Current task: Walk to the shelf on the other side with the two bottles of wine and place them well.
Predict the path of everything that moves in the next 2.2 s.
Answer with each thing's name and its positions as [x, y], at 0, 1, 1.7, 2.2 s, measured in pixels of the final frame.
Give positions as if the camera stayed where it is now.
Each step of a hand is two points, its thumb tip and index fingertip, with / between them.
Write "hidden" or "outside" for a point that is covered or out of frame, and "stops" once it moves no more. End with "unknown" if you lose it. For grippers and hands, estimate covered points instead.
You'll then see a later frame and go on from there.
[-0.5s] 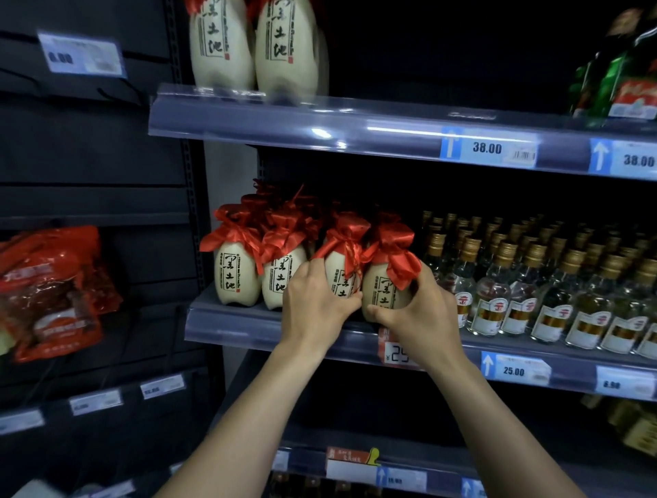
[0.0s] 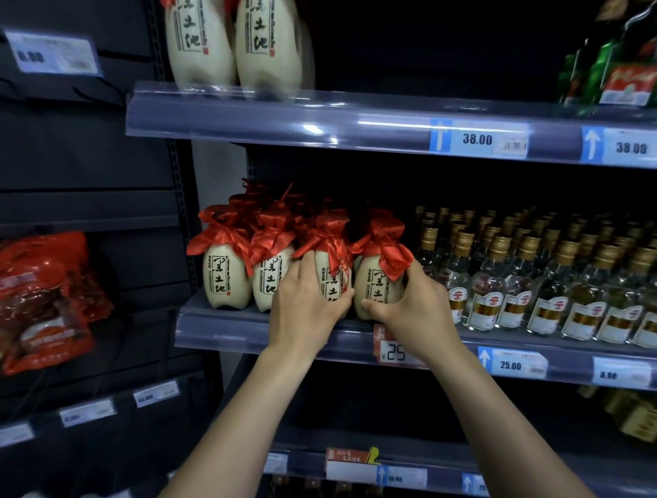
left hand: [351, 285]/[315, 253] [347, 245]/[330, 190] [331, 271]/[347, 204] [329, 270]/[325, 208]
right hand: [362, 303]/[385, 264] [366, 296]/[391, 256] [354, 300]/[386, 276] [365, 308]/[403, 269]

